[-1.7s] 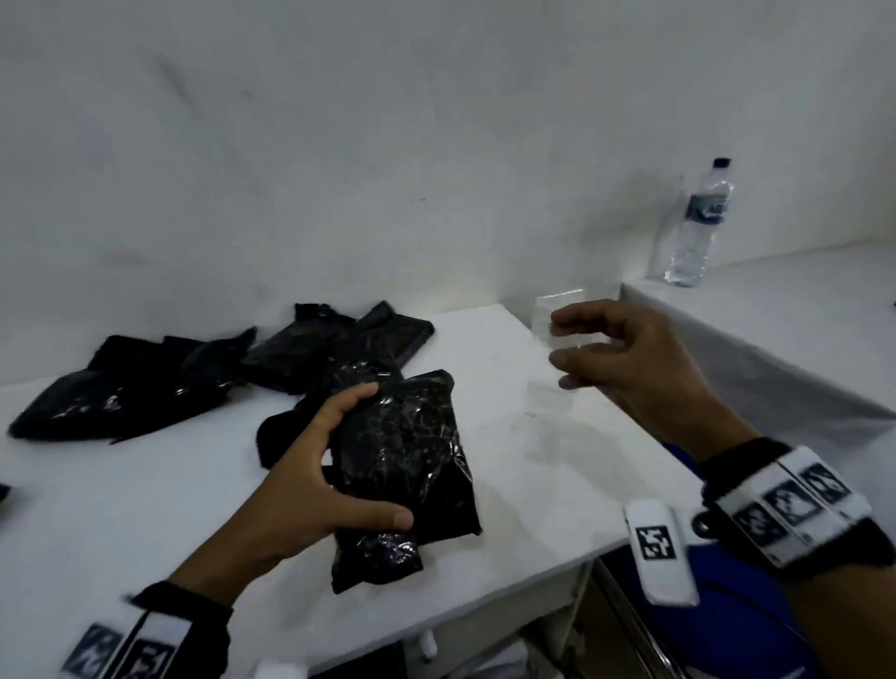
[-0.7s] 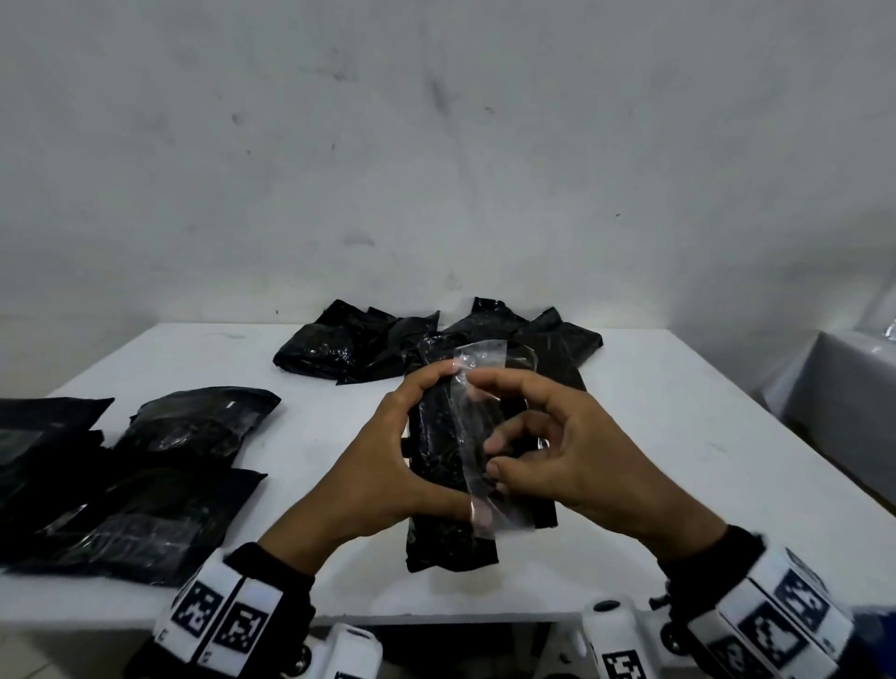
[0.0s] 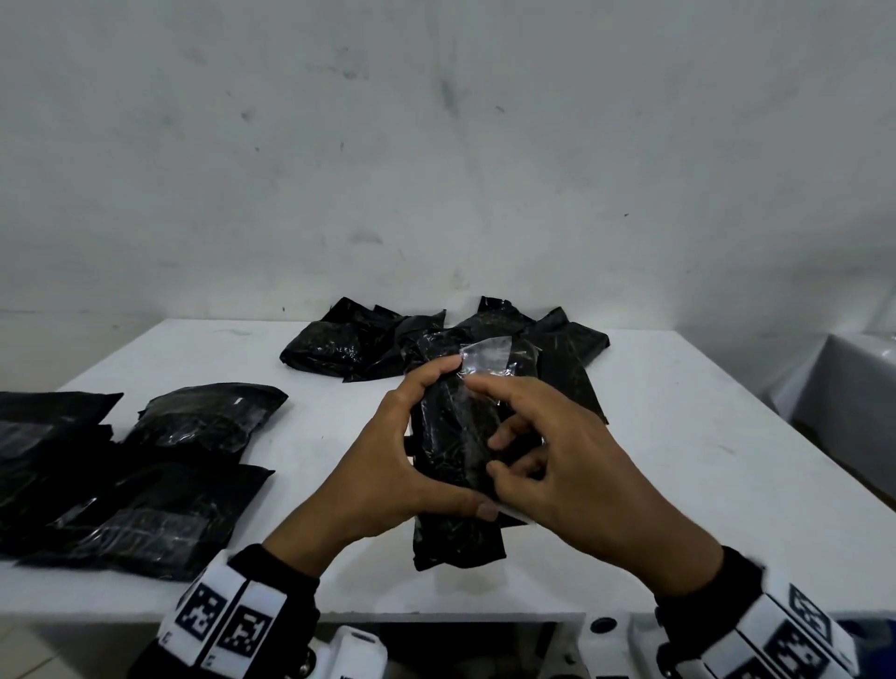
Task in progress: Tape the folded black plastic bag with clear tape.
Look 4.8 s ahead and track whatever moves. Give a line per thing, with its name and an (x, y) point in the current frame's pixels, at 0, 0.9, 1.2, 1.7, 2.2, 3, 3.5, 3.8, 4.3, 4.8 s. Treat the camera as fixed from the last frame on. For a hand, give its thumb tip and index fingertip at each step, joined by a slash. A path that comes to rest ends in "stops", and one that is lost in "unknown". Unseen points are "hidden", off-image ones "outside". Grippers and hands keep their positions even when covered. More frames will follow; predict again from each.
small folded black plastic bag: (465, 455) (480, 456) (484, 459) (492, 463) (485, 468) (447, 473) (457, 415) (448, 414) (443, 427) (454, 451)
strip of clear tape: (484, 423) (490, 429) (491, 428) (490, 436) (482, 448) (448, 459) (463, 398) (448, 397) (446, 417) (453, 431)
left hand: (490, 524)/(465, 363) (494, 515)/(472, 366) (489, 528)/(476, 371) (491, 538)/(469, 356) (484, 553)/(456, 357) (423, 525)/(444, 356) (416, 381)/(356, 325) (417, 377)/(359, 323) (388, 384)/(361, 333) (382, 376)/(367, 328)
right hand: (491, 470)/(460, 382) (492, 495)/(478, 368) (494, 506)/(481, 368) (500, 434)/(487, 369) (497, 429)/(482, 370) (474, 452)/(466, 381) (489, 410)/(528, 358) (483, 417)/(523, 360) (492, 435)/(508, 391) (503, 387)/(517, 371)

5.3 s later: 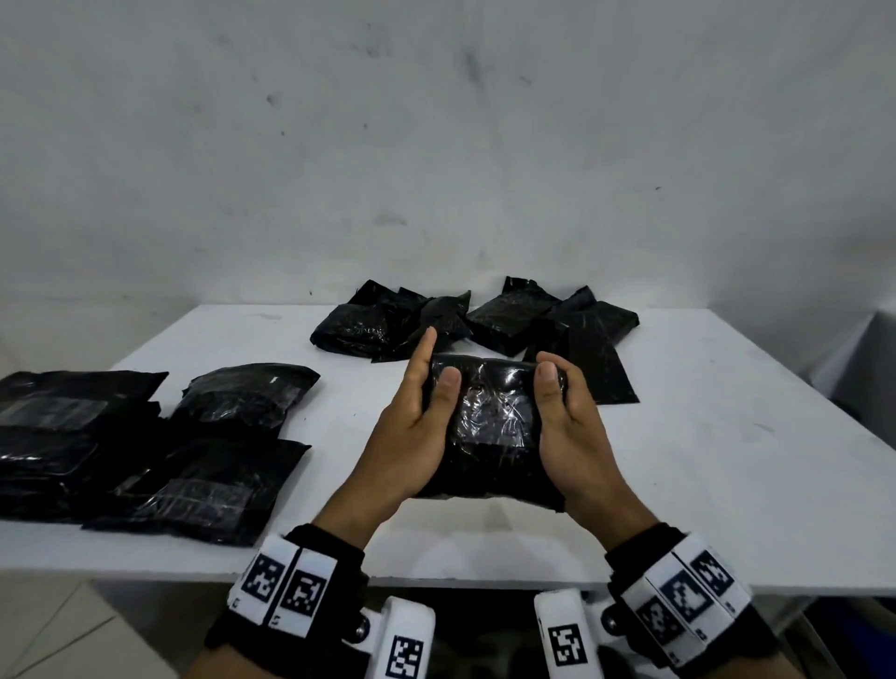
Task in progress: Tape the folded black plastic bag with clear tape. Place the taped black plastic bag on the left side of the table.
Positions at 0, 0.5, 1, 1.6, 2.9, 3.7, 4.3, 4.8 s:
small folded black plastic bag: (490, 427) (493, 434) (487, 432) (478, 437) (459, 468) (455, 480) (360, 447) (230, 448)
strip of clear tape: (491, 414) (492, 424) (482, 422) (466, 417) (472, 456) (473, 457) (383, 423) (270, 428)
left hand: (454, 361)/(430, 316) (476, 404)/(420, 327) (456, 379)/(393, 323) (486, 433)/(392, 335) (468, 501)/(456, 385) (425, 570)/(439, 402) (312, 536)/(265, 383) (232, 439)/(210, 407)
right hand: (546, 362)/(535, 348) (519, 381)/(530, 350) (497, 385)/(530, 337) (490, 403)/(523, 343) (496, 410)/(479, 363) (495, 407)/(462, 392) (446, 397)/(422, 392) (322, 418)/(298, 408)

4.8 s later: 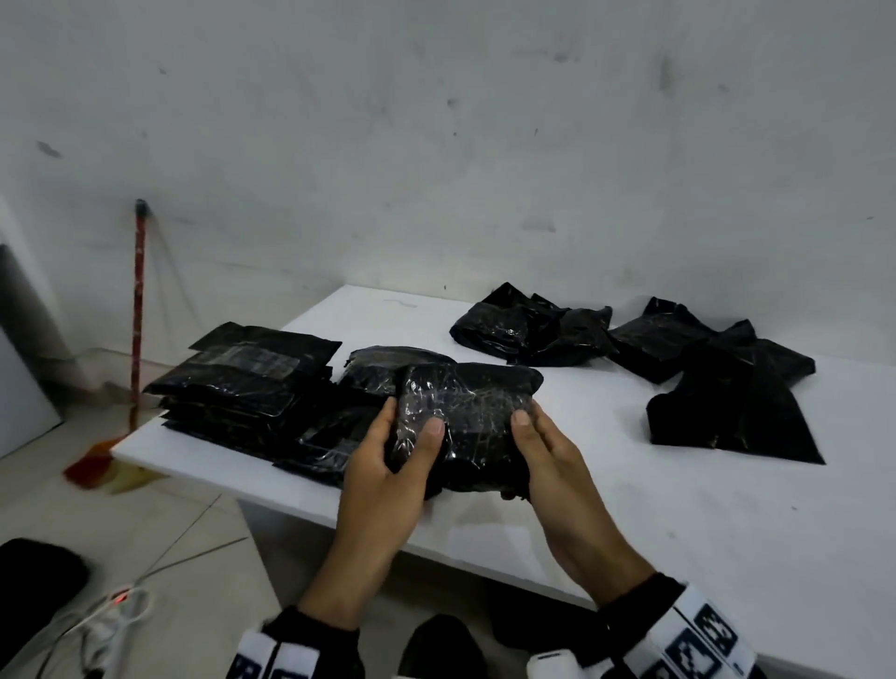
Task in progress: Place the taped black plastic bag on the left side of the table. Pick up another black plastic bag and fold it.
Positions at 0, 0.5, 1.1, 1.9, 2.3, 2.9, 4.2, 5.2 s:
small folded black plastic bag: (465, 427) (412, 338) (404, 351) (402, 351) (407, 349) (388, 346) stops
strip of clear tape: (465, 413) (405, 314) (404, 328) (396, 326) (404, 328) hidden hidden (449, 338)
flat black plastic bag: (735, 407) (735, 407) (735, 407) (735, 407) (735, 407) (735, 407) (688, 407) (633, 398)
left hand: (439, 417)/(409, 382) (391, 315)/(366, 318) (390, 320)/(370, 319) (389, 331)/(374, 311) (402, 345)/(395, 330) (517, 336)/(515, 318) (681, 360)/(699, 364) (645, 433)/(621, 376)
right hand: (514, 413)/(490, 399) (437, 338)/(437, 341) (418, 347)/(417, 358) (406, 346)/(424, 324) (400, 357)/(412, 336) (567, 338)/(559, 339) (801, 406)/(802, 374) (791, 302)/(783, 318)

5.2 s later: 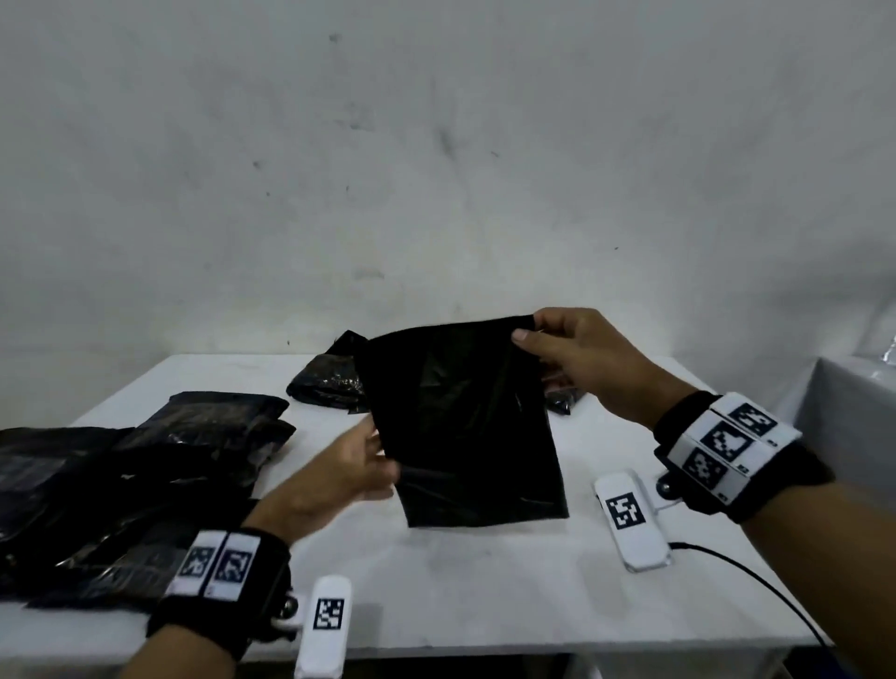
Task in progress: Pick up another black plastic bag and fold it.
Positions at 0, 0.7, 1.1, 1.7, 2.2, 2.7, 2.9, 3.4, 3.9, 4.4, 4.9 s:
flat black plastic bag: (466, 424) (473, 410) (467, 426) (471, 466) (460, 474) (456, 438) (457, 424) (463, 459) (463, 480) (465, 485) (467, 468)
left hand: (421, 471)/(415, 416) (412, 404)/(425, 402) (422, 449)/(413, 414) (408, 453)/(413, 432) (397, 469)/(403, 448) (371, 385)/(372, 400) (366, 387)/(371, 397) (373, 394)/(379, 403) (361, 380)/(383, 410) (376, 423)/(386, 407) (380, 426)/(381, 407)
right hand: (513, 335)/(512, 348) (502, 445)/(494, 419) (496, 449)/(484, 416) (502, 466)/(496, 437) (533, 409)/(526, 411) (539, 379)/(535, 392) (541, 383)/(536, 398) (544, 386)/(538, 401) (574, 389)/(535, 395) (554, 427)/(541, 399) (556, 418)/(551, 398)

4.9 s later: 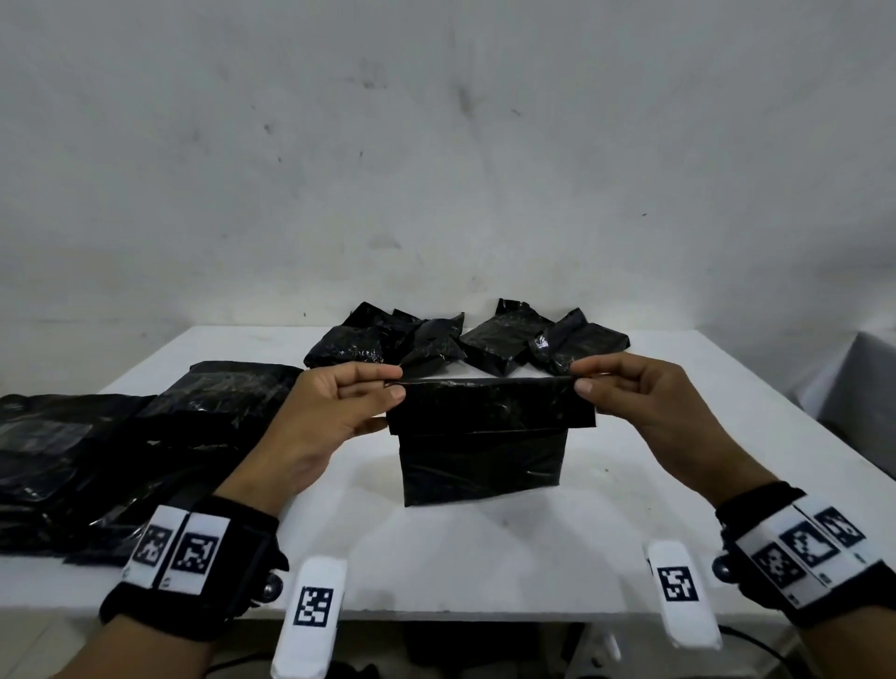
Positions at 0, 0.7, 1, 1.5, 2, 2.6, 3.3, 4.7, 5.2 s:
flat black plastic bag: (484, 440) (482, 444) (482, 449) (478, 447) (477, 447) (468, 450) (457, 446) (476, 475) (450, 415)
left hand: (398, 395)/(398, 376) (408, 425)/(399, 380) (415, 447)/(406, 390) (412, 453)/(413, 425) (411, 441)/(415, 430) (396, 434)/(395, 417) (382, 427)/(382, 412) (405, 431)/(412, 419) (374, 403)/(374, 388)
right hand: (580, 389)/(575, 369) (569, 426)/(567, 388) (565, 440)/(568, 391) (552, 446)/(548, 408) (553, 438)/(548, 405) (559, 397)/(540, 379) (548, 391)/(533, 373) (440, 329)/(432, 317) (519, 420)/(511, 389)

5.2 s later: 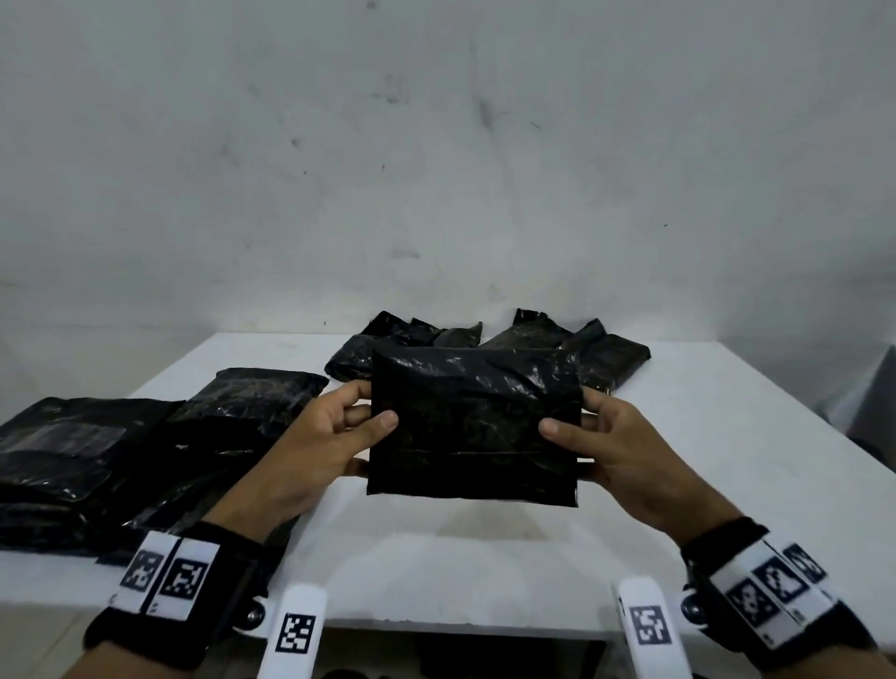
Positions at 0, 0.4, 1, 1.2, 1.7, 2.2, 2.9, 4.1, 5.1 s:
flat black plastic bag: (475, 426) (471, 433) (468, 440) (466, 439) (477, 440) (482, 506) (503, 482) (490, 408) (493, 448)
left hand: (401, 412)/(400, 398) (410, 375)/(390, 331) (410, 405)/(393, 349) (401, 399)/(388, 342) (422, 457)/(418, 385) (471, 476)/(462, 376) (484, 492)/(504, 448) (464, 498)/(462, 392) (483, 453)/(483, 387)
right hand: (545, 432)/(535, 401) (542, 432)/(533, 402) (530, 445)/(537, 365) (529, 445)/(540, 364) (539, 442)/(545, 359) (531, 440)/(485, 364) (535, 408)/(471, 359) (509, 359)/(506, 322) (508, 392)/(500, 351)

